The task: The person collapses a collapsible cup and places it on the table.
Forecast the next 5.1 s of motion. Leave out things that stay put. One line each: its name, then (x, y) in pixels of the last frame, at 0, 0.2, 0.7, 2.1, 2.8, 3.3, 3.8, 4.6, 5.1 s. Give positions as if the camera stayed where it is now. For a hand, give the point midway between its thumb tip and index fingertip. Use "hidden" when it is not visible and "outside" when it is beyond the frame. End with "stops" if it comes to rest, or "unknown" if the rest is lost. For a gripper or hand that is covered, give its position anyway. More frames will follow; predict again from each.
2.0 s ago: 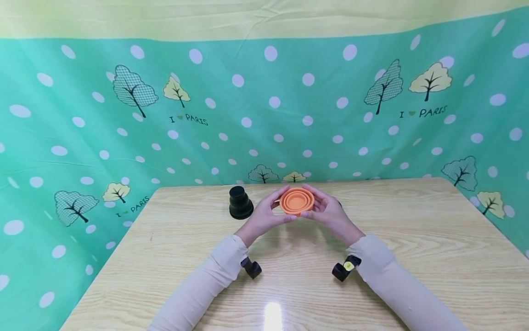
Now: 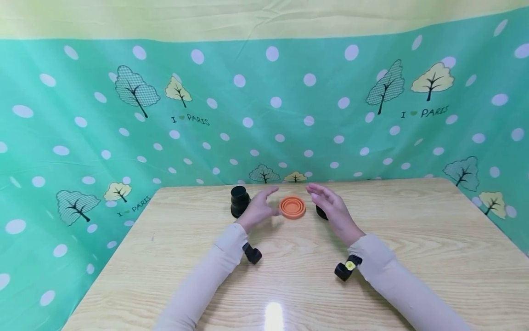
black collapsible cup: (240, 201) (240, 201) (242, 204) (267, 201) (296, 209) (299, 209) (296, 202) (294, 218) (290, 218)
left hand: (277, 199) (267, 193) (240, 184) (263, 189) (295, 203) (296, 201) (285, 188) (289, 204) (287, 204)
right hand: (309, 190) (309, 191) (305, 197) (300, 205) (304, 202) (307, 201) (303, 196) (298, 205) (294, 206)

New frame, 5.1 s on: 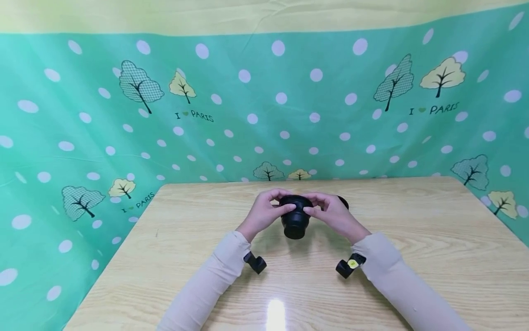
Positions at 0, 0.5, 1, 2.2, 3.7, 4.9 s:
black collapsible cup: (295, 216) (296, 212) (305, 203) (299, 217) (298, 217) (298, 209)
right hand: (299, 204) (299, 201) (310, 195) (298, 206) (296, 208) (304, 201)

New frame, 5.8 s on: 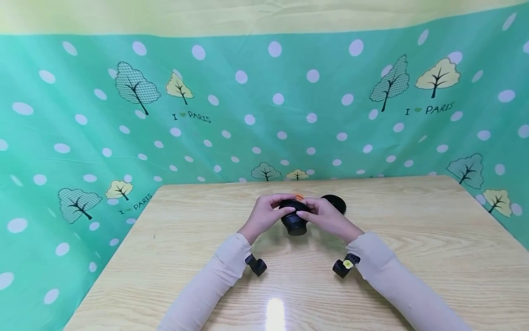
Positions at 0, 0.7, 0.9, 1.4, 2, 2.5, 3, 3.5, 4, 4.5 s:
left hand: (292, 202) (290, 199) (290, 201) (291, 206) (295, 210) (295, 211) (296, 211) (295, 212) (295, 217) (293, 217)
right hand: (293, 212) (301, 207) (301, 208) (302, 210) (299, 220) (303, 218) (304, 215) (303, 211) (303, 212) (300, 219)

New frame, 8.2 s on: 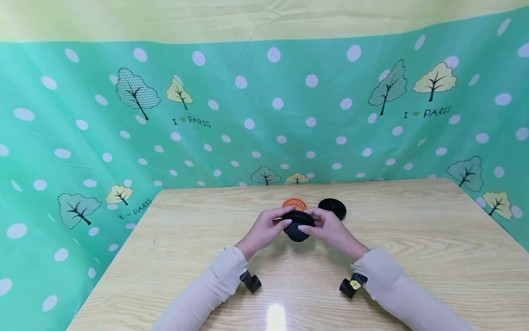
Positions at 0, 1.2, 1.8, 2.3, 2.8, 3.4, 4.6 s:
right hand: (297, 223) (297, 219) (293, 227) (301, 215) (300, 216) (295, 224) (303, 214)

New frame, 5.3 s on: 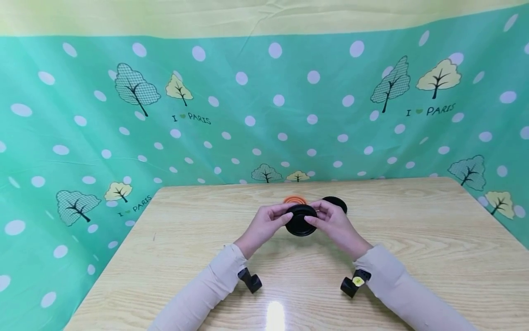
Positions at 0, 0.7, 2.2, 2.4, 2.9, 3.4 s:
black collapsible cup: (301, 220) (298, 218) (295, 214) (295, 215) (292, 215) (286, 214)
left hand: (293, 211) (291, 212) (285, 218) (284, 215) (285, 216) (279, 215)

